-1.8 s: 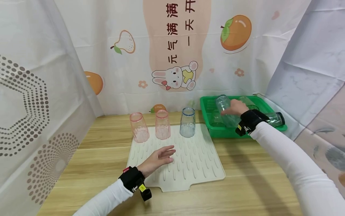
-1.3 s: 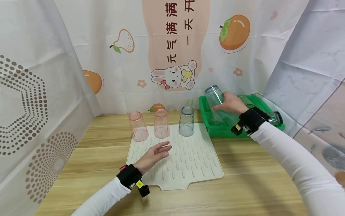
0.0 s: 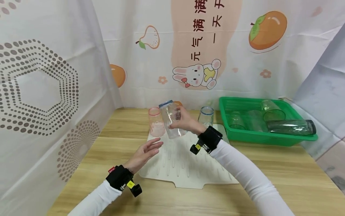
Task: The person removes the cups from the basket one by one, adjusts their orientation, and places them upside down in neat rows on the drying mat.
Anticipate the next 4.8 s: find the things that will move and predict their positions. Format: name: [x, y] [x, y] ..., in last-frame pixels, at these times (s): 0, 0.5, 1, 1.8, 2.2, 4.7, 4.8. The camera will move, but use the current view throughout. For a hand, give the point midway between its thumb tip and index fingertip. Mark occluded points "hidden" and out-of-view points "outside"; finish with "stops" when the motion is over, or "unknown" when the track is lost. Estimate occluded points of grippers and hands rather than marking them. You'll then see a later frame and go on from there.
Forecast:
clear blue cup: [172, 119] [159, 132] [154, 134] [157, 134] [157, 135] stops
left hand: [161, 145] [147, 140] [142, 142] [140, 142] [140, 142] [153, 137] [153, 137]
right hand: [175, 119] [162, 131] [157, 135] stops

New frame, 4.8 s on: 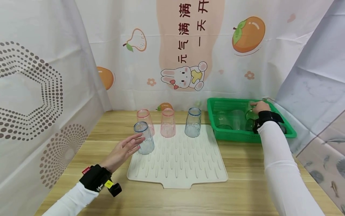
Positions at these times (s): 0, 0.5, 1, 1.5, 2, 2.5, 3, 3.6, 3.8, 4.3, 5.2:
clear green cup: [252, 110] [253, 107] [246, 93] [209, 96] [181, 113] [173, 125] [170, 128] [166, 123] [169, 128] [168, 135] [167, 136]
left hand: [139, 138] [145, 141] [158, 141] [165, 135] [170, 120] [168, 115] [169, 115] [170, 114] [172, 119] [171, 126] [170, 129]
right hand: [259, 107] [267, 101] [258, 85] [226, 89] [199, 106] [186, 120] [185, 128] [204, 124] [209, 124] [216, 125] [221, 130]

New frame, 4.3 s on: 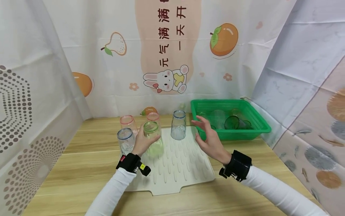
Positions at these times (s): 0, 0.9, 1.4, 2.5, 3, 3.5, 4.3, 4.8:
smoky gray cup: [237, 124] [237, 124] [237, 124] [235, 121] [236, 119] [236, 116] [219, 113] [185, 138]
left hand: [156, 130] [155, 133] [153, 127] [178, 151] [176, 150] [176, 150] [175, 151] [182, 143]
right hand: [200, 126] [205, 130] [235, 108] [244, 121] unknown

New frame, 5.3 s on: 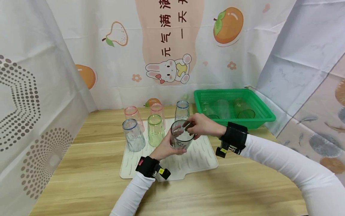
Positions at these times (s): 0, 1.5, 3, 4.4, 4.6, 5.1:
smoky gray cup: [182, 136] [172, 133] [181, 117] [178, 115] [181, 119] [185, 126]
left hand: [186, 138] [172, 136] [161, 118] [177, 109] [185, 111] [191, 118]
right hand: [188, 130] [179, 144] [194, 127] [217, 126] [226, 128] [235, 130]

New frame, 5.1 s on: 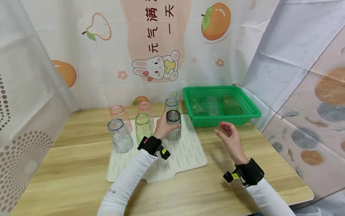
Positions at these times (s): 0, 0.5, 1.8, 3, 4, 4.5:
clear green cup: [198, 109] [198, 109] [198, 109] [196, 109] [208, 106] [206, 101]
left hand: [180, 116] [178, 118] [170, 124] [162, 128] [165, 132] [167, 134]
right hand: [224, 128] [224, 129] [218, 92] [200, 110] [207, 101] [207, 94]

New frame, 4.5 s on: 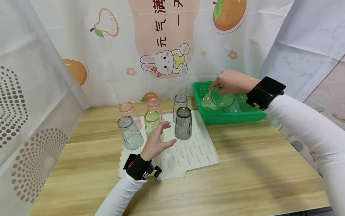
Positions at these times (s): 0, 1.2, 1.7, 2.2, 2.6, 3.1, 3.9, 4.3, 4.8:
clear green cup: [218, 98] [189, 136] [185, 136] [168, 125] [172, 126] [179, 129] [184, 131] [176, 134] [174, 135]
left hand: [176, 133] [189, 139] [183, 141] [161, 127] [169, 126] [175, 127] [164, 126] [165, 123] [164, 123]
right hand: [219, 90] [187, 127] [190, 125] [193, 127] [181, 125] [179, 125] [186, 129] [177, 133] [180, 136]

